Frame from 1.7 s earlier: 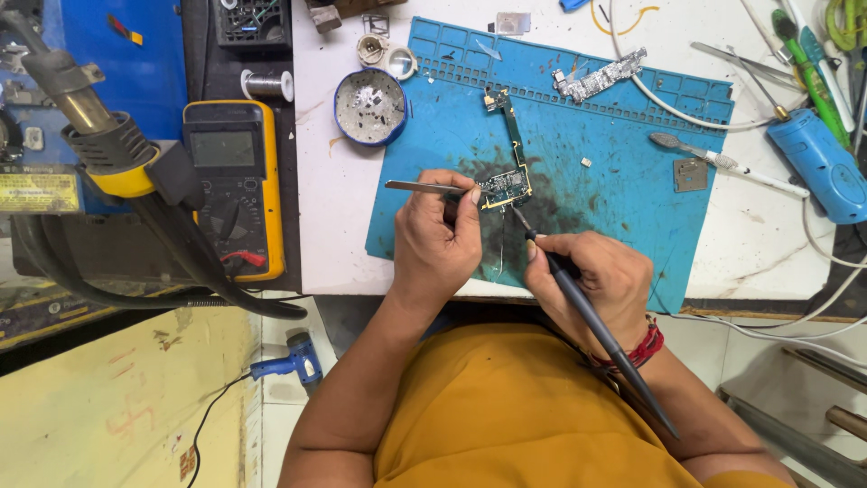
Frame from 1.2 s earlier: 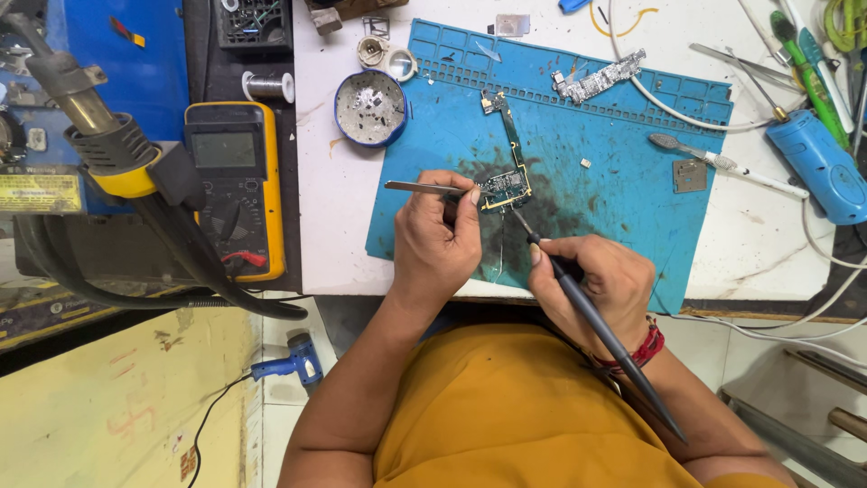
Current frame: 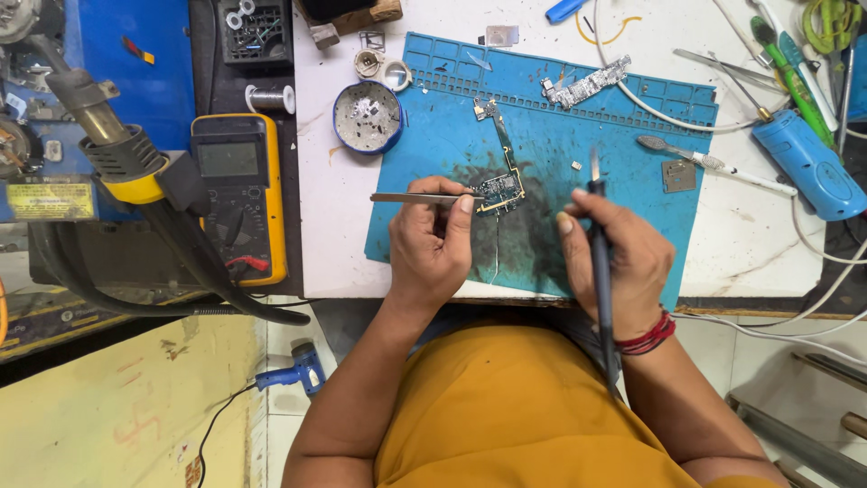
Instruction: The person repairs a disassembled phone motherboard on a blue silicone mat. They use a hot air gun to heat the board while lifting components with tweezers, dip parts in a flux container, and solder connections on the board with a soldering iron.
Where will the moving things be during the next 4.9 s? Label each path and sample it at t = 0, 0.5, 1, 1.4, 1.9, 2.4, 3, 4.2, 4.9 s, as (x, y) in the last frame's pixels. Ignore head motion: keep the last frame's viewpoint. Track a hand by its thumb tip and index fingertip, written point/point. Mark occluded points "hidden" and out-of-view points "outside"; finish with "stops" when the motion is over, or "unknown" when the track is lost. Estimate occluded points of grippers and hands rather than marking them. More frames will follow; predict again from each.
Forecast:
black soldering iron: (600, 264) (581, 233) (572, 241) (597, 234) (597, 233) (598, 232) (591, 236) (584, 237) (622, 264)
metal tweezers: (423, 199) (464, 222) (481, 194) (511, 187) (523, 187) (503, 210) (507, 209) (508, 206) (416, 222)
L-shaped phone motherboard: (497, 190) (498, 189) (506, 182) (527, 178) (536, 177) (538, 177) (538, 178) (528, 178) (529, 179)
left hand: (466, 198)/(459, 193) (483, 225)/(460, 216) (490, 208)/(468, 209) (513, 205)/(495, 198) (515, 203)/(504, 196) (523, 208)/(504, 198) (525, 208)/(508, 201) (518, 209)/(491, 210) (453, 217)/(449, 204)
right hand: (567, 217)/(580, 194) (565, 213)/(566, 177) (557, 222)/(553, 182) (575, 211)/(583, 175) (571, 209)/(582, 173) (571, 207)/(583, 170) (573, 208)/(580, 173) (560, 213)/(569, 178) (582, 227)/(583, 222)

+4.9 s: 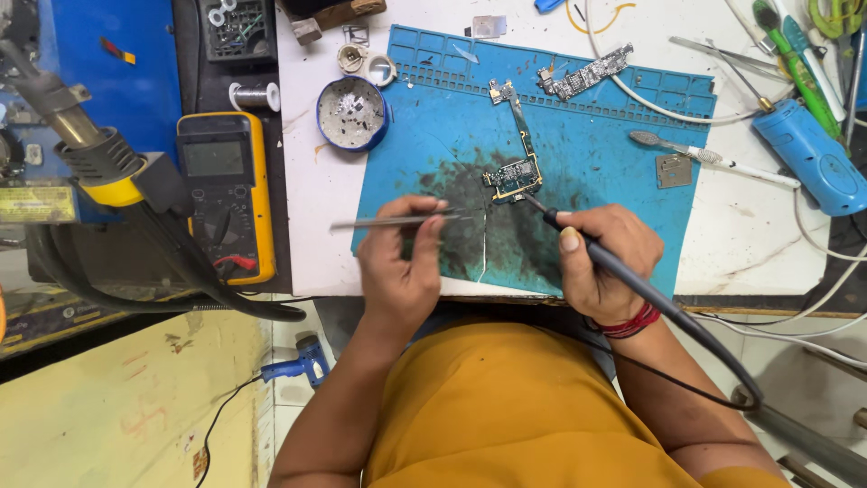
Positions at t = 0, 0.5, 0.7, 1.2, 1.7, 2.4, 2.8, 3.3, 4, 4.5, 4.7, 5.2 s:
black soldering iron: (610, 263) (602, 268) (600, 267) (598, 269) (599, 270) (598, 269) (604, 267) (605, 268) (604, 267) (606, 270) (602, 271) (595, 273)
metal tweezers: (400, 221) (449, 158) stops
left hand: (437, 216)/(433, 202) (491, 170)/(481, 164) stops

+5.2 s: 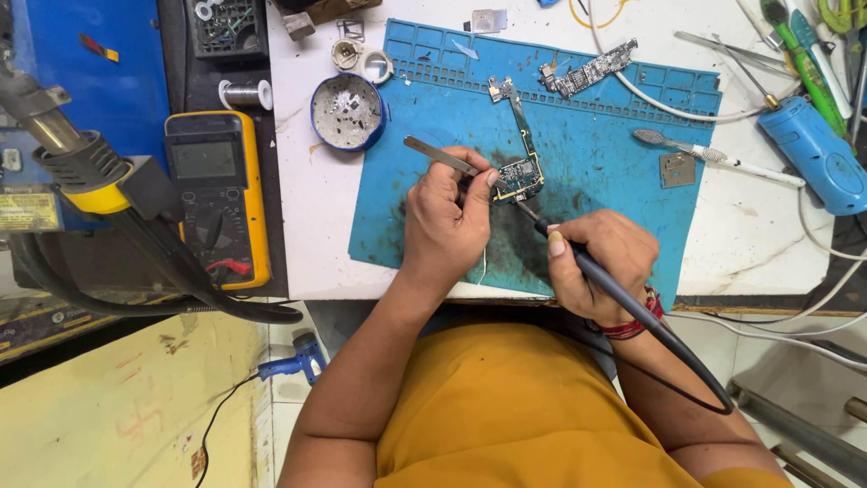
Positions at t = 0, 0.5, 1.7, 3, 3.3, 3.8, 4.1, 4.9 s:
black soldering iron: (599, 277) (598, 274) (605, 273) (614, 303) (615, 297) (564, 266) (511, 267) (479, 239)
metal tweezers: (446, 159) (446, 158) (446, 158) (423, 161) (427, 177) stops
left hand: (492, 171)/(481, 165) (493, 171)/(481, 164) (491, 171)/(480, 166) (437, 187)/(425, 166) (510, 255)/(489, 232) (570, 321)/(544, 308) (542, 294)/(540, 293) (522, 273)/(524, 268)
right hand: (556, 230)/(563, 235) (555, 228)/(561, 232) (562, 225)/(569, 231) (575, 263)/(584, 244) (590, 262)/(606, 238) (561, 282)/(569, 226) (568, 298)/(599, 268) (602, 319)/(596, 285)

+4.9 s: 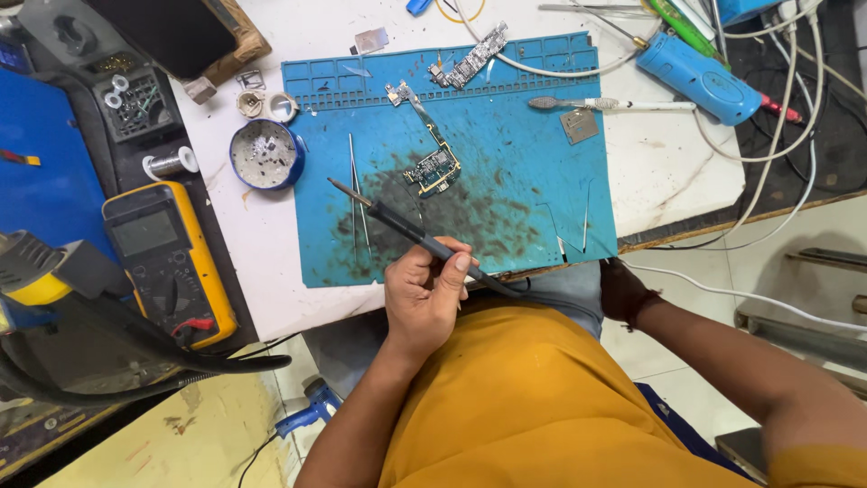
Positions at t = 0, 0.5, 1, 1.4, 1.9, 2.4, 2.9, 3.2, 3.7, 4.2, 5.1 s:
black soldering iron: (417, 236) (417, 235) (418, 235) (418, 235) (416, 238) (416, 235) (329, 303) (409, 244) (461, 245) (547, 200) (373, 145)
braided desoldering wire: hidden hidden hidden hidden hidden (763, 215) (592, 207) (458, 269) (446, 262) (457, 270) (434, 283)
left hand: (464, 256)/(466, 252) (465, 255)/(467, 251) (466, 255)/(469, 253) (466, 257)/(466, 253) (462, 260)/(464, 256) (463, 258)/(466, 254) (385, 318)/(404, 308) (431, 265)/(454, 261) (477, 274)/(477, 266) (486, 294)/(486, 289) (420, 279)/(426, 262)
right hand: (574, 283)/(561, 253) (656, 184)/(670, 145) (699, 189)/(725, 149) (584, 278)/(585, 239) (592, 261)/(593, 242) (614, 350)/(622, 353) (608, 253)/(593, 235) (508, 298)/(495, 286) (493, 274)/(456, 262) (503, 206)/(523, 181) (344, 174)/(344, 131)

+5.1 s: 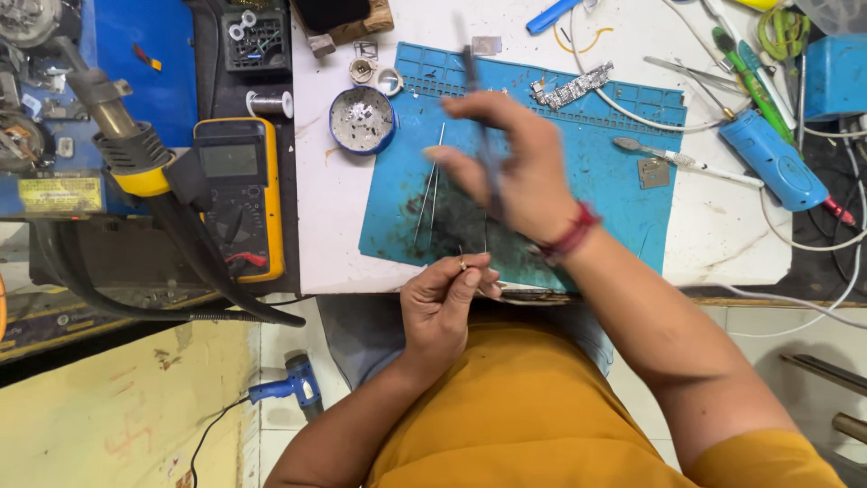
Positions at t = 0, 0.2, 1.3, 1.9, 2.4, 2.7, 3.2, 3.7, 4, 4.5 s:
black soldering iron: (482, 136) (408, 131) (607, 218) (602, 226) (602, 229) (608, 230) (610, 238) (584, 265) (579, 263) (576, 262)
round blue flux tin: (362, 119) (363, 120) (564, 223) (559, 229) (556, 234) (563, 230) (606, 199) stops
braided desoldering wire: (485, 281) (464, 279) (473, 285) (509, 282) (526, 307) (533, 307) (508, 286) (502, 282) stops
left hand: (474, 273)/(483, 259) (447, 267)/(459, 248) (495, 263)/(499, 249) (533, 240)/(531, 225) (537, 237)/(519, 252) (541, 237)/(529, 242) (508, 221)/(506, 209) stops
right hand: (445, 155)/(461, 115) (373, 163)/(380, 96) (553, 258)/(589, 196) (546, 261)/(588, 206) (545, 264)/(588, 213) (553, 257)/(599, 209) (584, 264)/(620, 217) (558, 245)/(570, 236) (553, 246)/(565, 240) (551, 245)/(564, 239)

